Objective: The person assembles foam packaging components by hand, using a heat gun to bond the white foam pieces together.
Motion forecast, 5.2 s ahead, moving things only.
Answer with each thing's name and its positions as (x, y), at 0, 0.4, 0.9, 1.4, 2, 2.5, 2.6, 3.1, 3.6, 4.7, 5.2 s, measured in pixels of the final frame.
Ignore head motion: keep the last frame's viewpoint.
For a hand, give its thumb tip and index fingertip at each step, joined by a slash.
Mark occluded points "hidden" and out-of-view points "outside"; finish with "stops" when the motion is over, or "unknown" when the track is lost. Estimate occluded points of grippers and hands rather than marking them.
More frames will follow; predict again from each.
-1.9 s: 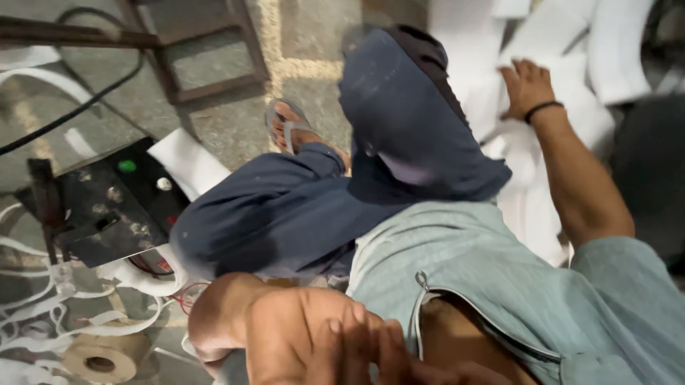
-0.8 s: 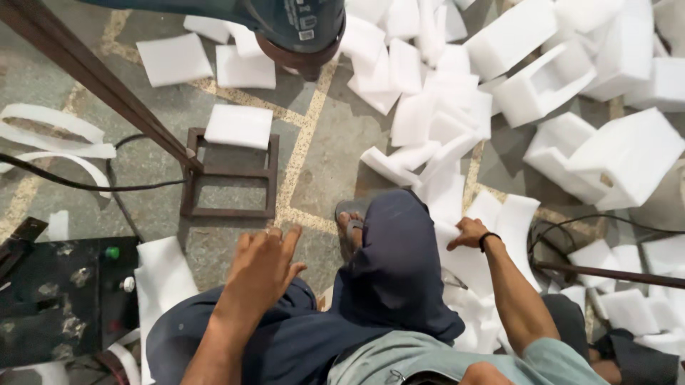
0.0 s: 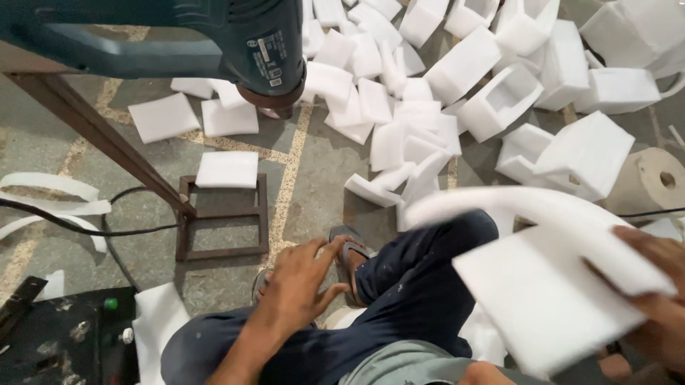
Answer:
long white foam sheet: (541, 214) (471, 232) (407, 282) (358, 250) (306, 219) (332, 273) (337, 270) (350, 295) (344, 294) (334, 283) (317, 282)
long white foam sheet: (546, 299) (591, 297) (491, 241) (440, 242) (325, 227) (368, 169) (374, 176) (350, 222) (276, 225) (326, 276) (321, 279)
left hand: (347, 287)/(340, 235) (399, 324)/(399, 256) (361, 283)/(370, 248) (340, 261)/(322, 241) (347, 223)/(335, 212) (313, 247)/(295, 230) (330, 252)/(307, 235) (345, 246)/(329, 229) (338, 236)/(308, 218) (308, 234)/(296, 221) (282, 232)/(257, 213)
right hand: (573, 284)/(587, 250) (566, 263)/(582, 232) (469, 238)/(472, 214) (416, 225)/(415, 213) (343, 254)/(343, 219) (462, 175)/(467, 160) (468, 172)/(469, 152) (451, 271)/(454, 263) (351, 265)/(370, 210) (333, 201)/(318, 186) (318, 190)/(307, 177)

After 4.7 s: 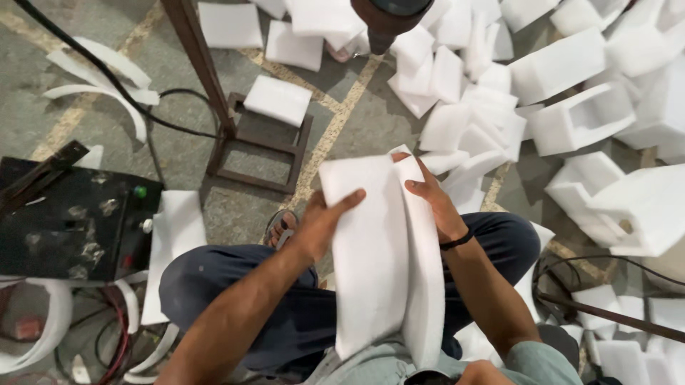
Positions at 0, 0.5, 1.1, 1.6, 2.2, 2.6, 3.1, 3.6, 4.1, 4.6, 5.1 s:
long white foam sheet: (367, 255) (359, 247) (364, 217) (344, 166) (319, 199) (341, 165) (338, 148) (314, 194) (320, 195) (355, 229) (318, 196)
long white foam sheet: (424, 257) (412, 255) (435, 216) (394, 171) (368, 188) (385, 170) (388, 152) (365, 173) (367, 177) (409, 224) (410, 263)
left hand: (367, 198)/(353, 179) (349, 186)/(329, 156) (352, 135)/(331, 116) (340, 94)/(319, 72) (296, 138)/(271, 128) (345, 203)/(312, 162) (336, 186)/(297, 136) (310, 186)/(268, 162) (321, 192)/(281, 163) (355, 217)/(316, 177) (326, 207)/(282, 152)
right hand: (409, 178)/(395, 156) (401, 161)/(391, 143) (413, 88)/(375, 82) (407, 50)/(381, 42) (361, 190)/(362, 144) (387, 165)/(386, 140) (384, 187)/(382, 139) (377, 220)/(370, 164) (372, 240)/(370, 176) (415, 157)/(395, 149) (403, 175)/(407, 178)

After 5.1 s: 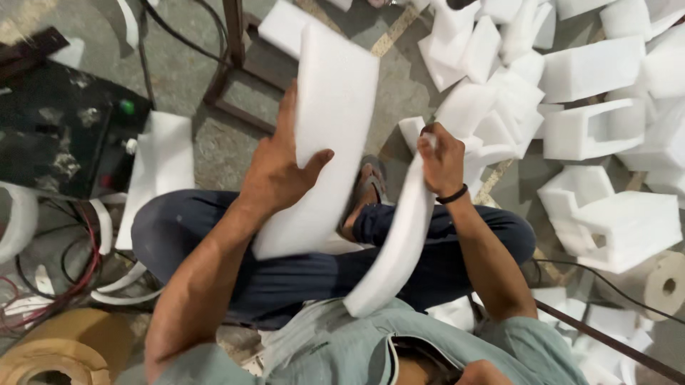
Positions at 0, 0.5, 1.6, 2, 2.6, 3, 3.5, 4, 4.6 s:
long white foam sheet: (326, 144) (329, 142) (366, 186) (360, 121) (358, 193) (372, 186) (382, 205) (374, 230) (375, 229)
long white foam sheet: (405, 230) (354, 286) (420, 258) (387, 251) (412, 242) (400, 217) (433, 213) (429, 240) (439, 240)
left hand: (332, 158)/(294, 85) (330, 165)/(292, 88) (341, 230)/(357, 173) (330, 173)/(338, 180) (317, 231)/(312, 205) (389, 212)/(387, 177) (376, 209)/(357, 136) (387, 179)/(359, 98) (391, 169)/(356, 94)
right hand: (418, 138)/(419, 141) (325, 256)/(331, 237) (427, 169)/(446, 125) (411, 167)/(454, 138) (419, 159)/(444, 131) (400, 173)/(444, 140) (448, 180)/(432, 159) (445, 170)/(446, 139) (452, 127)/(443, 98)

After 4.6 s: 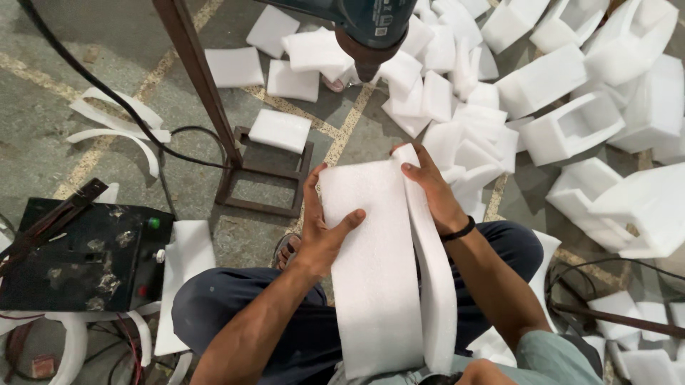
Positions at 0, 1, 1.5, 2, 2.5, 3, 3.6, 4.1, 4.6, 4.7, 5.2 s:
long white foam sheet: (372, 267) (372, 243) (342, 191) (344, 228) (330, 187) (321, 165) (320, 183) (307, 186) (314, 155) (312, 150) (318, 119)
long white foam sheet: (433, 262) (435, 223) (406, 193) (392, 219) (379, 170) (373, 167) (361, 188) (350, 188) (361, 158) (360, 150) (374, 128)
left hand: (366, 212)/(324, 166) (352, 177)/(319, 143) (326, 123)/(297, 91) (333, 175)/(297, 133) (321, 176)/(278, 144) (318, 201)/(275, 163) (321, 208)/(283, 164) (319, 211)/(271, 165) (328, 203)/(270, 144) (328, 201)/(272, 143) (322, 131)/(266, 84)
right hand: (404, 166)/(393, 148) (399, 119)/(374, 106) (379, 60)/(352, 62) (375, 123)/(356, 109) (370, 190)/(367, 164) (372, 205)/(366, 157) (358, 187)/(359, 167) (355, 193)/(351, 175) (363, 180)/(362, 153) (370, 170)/(361, 149) (377, 105)/(353, 99)

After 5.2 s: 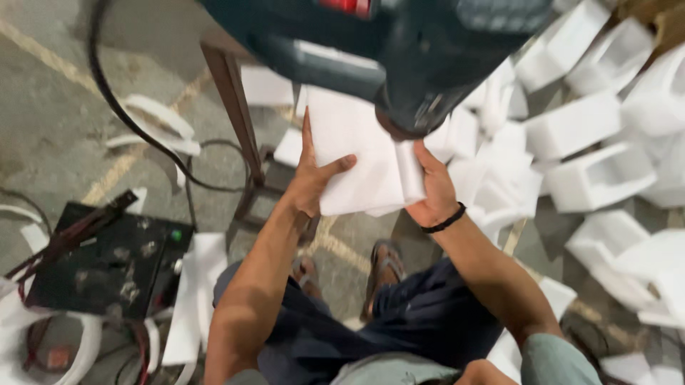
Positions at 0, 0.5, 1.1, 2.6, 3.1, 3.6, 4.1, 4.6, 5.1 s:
long white foam sheet: (353, 150) (357, 148) (350, 194) (320, 216) (355, 242) (360, 215) (352, 215) (374, 215) (374, 218)
long white foam sheet: (409, 166) (406, 163) (393, 189) (355, 223) (389, 253) (390, 221) (384, 220) hidden hidden
curved white foam sheet: (556, 317) (556, 317) (556, 317) (556, 317) (556, 317) (544, 293) (643, 306) (548, 356) (540, 344)
left hand: (356, 165)/(305, 108) (358, 154)/(305, 92) (354, 249)/(306, 186) (318, 210)/(301, 171) (350, 235)/(346, 214) (351, 227)/(339, 198) (348, 227)/(329, 180) (359, 250)/(357, 201) (358, 246)/(353, 201)
right hand: (415, 143)/(391, 131) (412, 134)/(390, 121) (386, 196)/(382, 174) (381, 325)/(383, 275) (562, 277)/(579, 274) (491, 262)/(506, 253) outside/(581, 364) outside (618, 373)/(629, 321)

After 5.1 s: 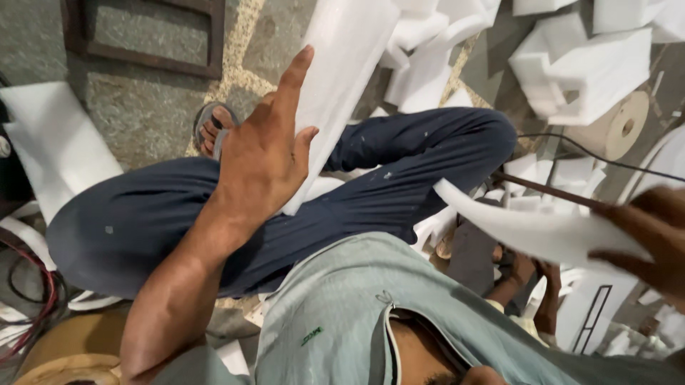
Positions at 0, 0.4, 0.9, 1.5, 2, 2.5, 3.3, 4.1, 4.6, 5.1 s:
long white foam sheet: (337, 86) (364, 73) (377, 70) (380, 120) (353, 56) outside outside outside (435, 75) (387, 163)
long white foam sheet: hidden hidden hidden (419, 140) (396, 68) outside outside outside (456, 115) (431, 157)
curved white foam sheet: (541, 230) (543, 166) (489, 165) (514, 222) hidden (362, 140) (433, 144) (381, 306) (323, 200) (320, 210)
left hand: (312, 132)/(299, 54) (333, 135)/(332, 61) (334, 137)/(336, 63) (349, 138)/(347, 63) (399, 224)/(401, 131) (307, 111)/(313, 101) (338, 105)/(325, 87) (356, 165)/(348, 111) (294, 121)/(281, 80) (279, 57)/(260, 2)
right hand: (588, 237)/(624, 189) (577, 179)/(644, 148) (483, 185)/(500, 193) (438, 170)/(473, 184) (455, 105)/(470, 106) (416, 160)/(440, 124) (414, 151)/(432, 115) (523, 138)/(591, 88) (468, 55)/outside (389, 55)/(394, 30)

